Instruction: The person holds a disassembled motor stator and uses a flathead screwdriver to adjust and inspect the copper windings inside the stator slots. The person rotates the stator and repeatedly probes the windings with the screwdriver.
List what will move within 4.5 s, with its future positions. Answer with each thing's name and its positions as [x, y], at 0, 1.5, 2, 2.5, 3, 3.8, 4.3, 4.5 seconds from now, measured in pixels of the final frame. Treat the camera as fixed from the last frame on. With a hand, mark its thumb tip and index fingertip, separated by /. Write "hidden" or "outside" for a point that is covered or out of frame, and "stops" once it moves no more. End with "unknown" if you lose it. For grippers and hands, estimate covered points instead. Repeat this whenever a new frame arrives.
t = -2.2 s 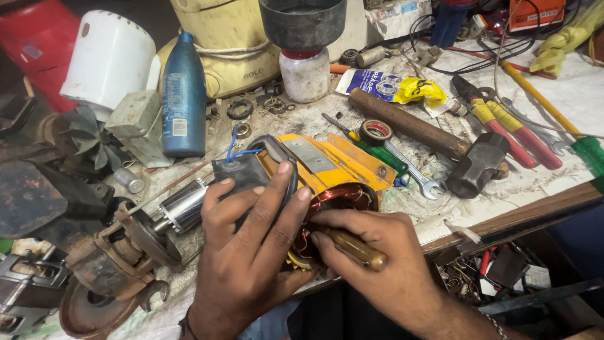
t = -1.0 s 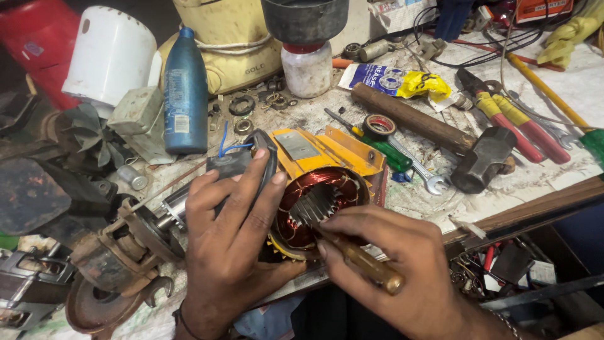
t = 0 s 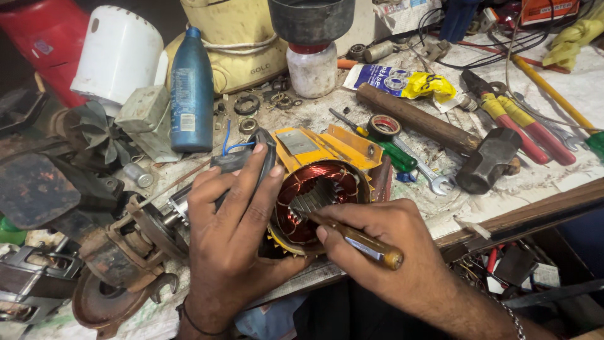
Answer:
amber-handled flathead screwdriver: [361, 242] [370, 245] [365, 255] [360, 243] [366, 253] [370, 247] stops
right hand: [327, 237]/[320, 218] [332, 241]/[321, 226] [326, 248]/[319, 231] [326, 238]/[316, 225] [330, 248]/[320, 231] [331, 237]/[322, 219] stops

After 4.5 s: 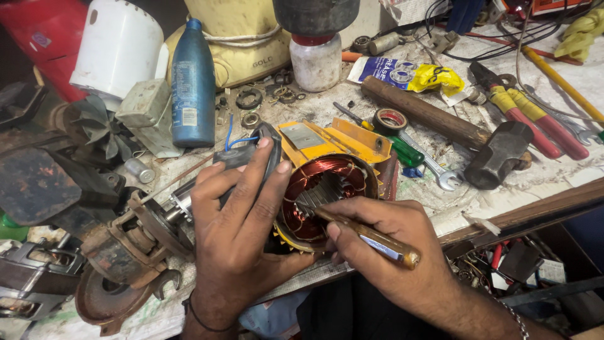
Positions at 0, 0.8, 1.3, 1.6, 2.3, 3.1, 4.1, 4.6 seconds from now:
amber-handled flathead screwdriver: [376, 241] [357, 243] [359, 225] [359, 227] [359, 226] [357, 243] [354, 220] [394, 228]
left hand: [313, 250]/[283, 165] [306, 249]/[271, 166] [312, 243]/[278, 165] [308, 247]/[278, 165] [309, 243]/[279, 164] [311, 238]/[277, 162] [309, 241]/[286, 166] [310, 256]/[284, 167]
right hand: [337, 233]/[326, 216] [320, 230]/[316, 215] [318, 219]/[307, 215] [319, 221]/[310, 214] [320, 220]/[309, 210] [318, 226]/[309, 214] [318, 218]/[306, 208] [344, 228]/[340, 209]

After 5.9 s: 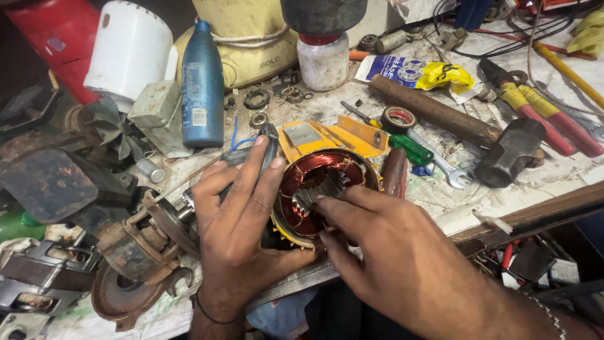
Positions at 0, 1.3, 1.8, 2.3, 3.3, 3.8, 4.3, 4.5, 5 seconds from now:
left hand: [313, 245]/[277, 160] [317, 244]/[285, 163] [318, 239]/[289, 165] [314, 247]/[279, 165] [327, 242]/[292, 164] [332, 244]/[298, 165] [332, 245]/[293, 163] [332, 242]/[289, 163] [326, 241]/[282, 161]
right hand: [327, 241]/[320, 201] [330, 225]/[343, 214] [331, 238]/[336, 219] [335, 246]/[334, 216] [359, 238]/[349, 208] [348, 225]/[359, 216] [347, 222]/[353, 210] [349, 222]/[355, 213] [348, 225]/[356, 219]

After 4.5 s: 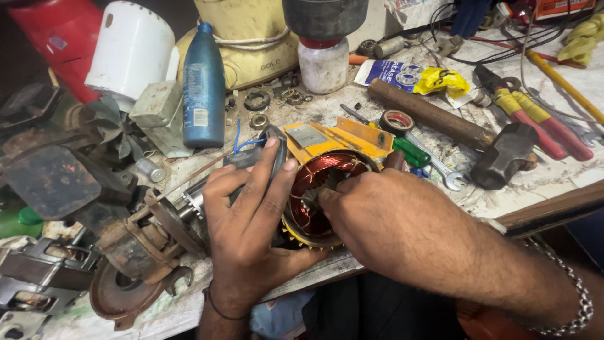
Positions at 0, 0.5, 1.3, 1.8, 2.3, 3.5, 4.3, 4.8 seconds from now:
left hand: [330, 242]/[290, 163] [325, 241]/[283, 162] [320, 241]/[280, 161] [326, 243]/[277, 165] [315, 242]/[276, 164] [315, 241]/[278, 163] [320, 247]/[281, 165] [321, 255]/[279, 169]
right hand: [347, 222]/[354, 214] [347, 225]/[354, 219] [343, 222]/[345, 211] [339, 229]/[340, 214] [341, 230]/[348, 222] [342, 229]/[350, 225] [337, 223]/[356, 230] [332, 223]/[345, 227]

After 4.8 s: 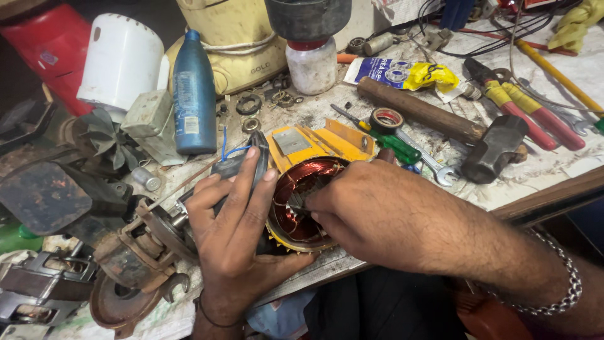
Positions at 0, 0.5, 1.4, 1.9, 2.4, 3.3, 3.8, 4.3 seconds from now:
yellow motor stator with copper windings: [302, 183] [304, 183] [306, 184] [309, 185] [305, 184] [314, 185] [319, 185] [332, 184]
amber-handled flathead screwdriver: hidden hidden hidden hidden hidden [341, 248] [357, 235] hidden
left hand: [316, 256]/[269, 173] [319, 255]/[272, 171] [320, 252]/[277, 175] [325, 249]/[278, 173] [317, 256]/[273, 174] [323, 246]/[283, 170] [328, 252]/[295, 167] [334, 257]/[329, 176]
right hand: [325, 224]/[339, 227] [327, 225]/[334, 225] [329, 228]/[316, 215] [324, 229]/[338, 230] [332, 237]/[320, 213] [341, 264]/[312, 199] [366, 262]/[361, 188] [402, 215]/[416, 176]

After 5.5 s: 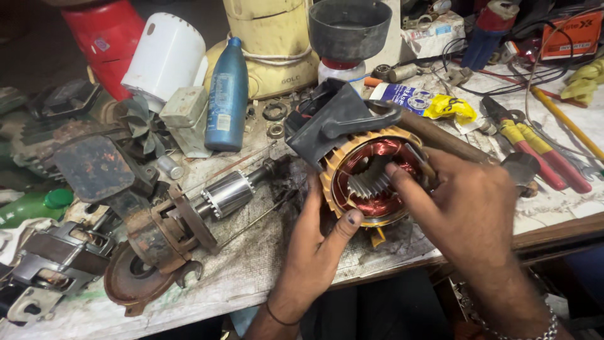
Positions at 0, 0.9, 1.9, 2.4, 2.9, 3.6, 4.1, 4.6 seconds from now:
yellow motor stator with copper windings: [363, 161] [322, 185] [331, 177] [332, 173] stops
amber-handled flathead screwdriver: [427, 172] [389, 218] [462, 265] [388, 239] [398, 226] [400, 233] [398, 235] [403, 233]
left hand: [361, 211]/[335, 157] [302, 203]/[277, 152] [306, 186]/[290, 138] [309, 186]/[292, 142] [311, 180]/[296, 138] stops
right hand: [392, 172]/[415, 158] [363, 213]/[370, 212] [402, 275]/[386, 232] [354, 236]/[352, 210] [349, 218]/[348, 212] [346, 224]/[350, 218] [350, 223]/[352, 219] [350, 220]/[354, 212]

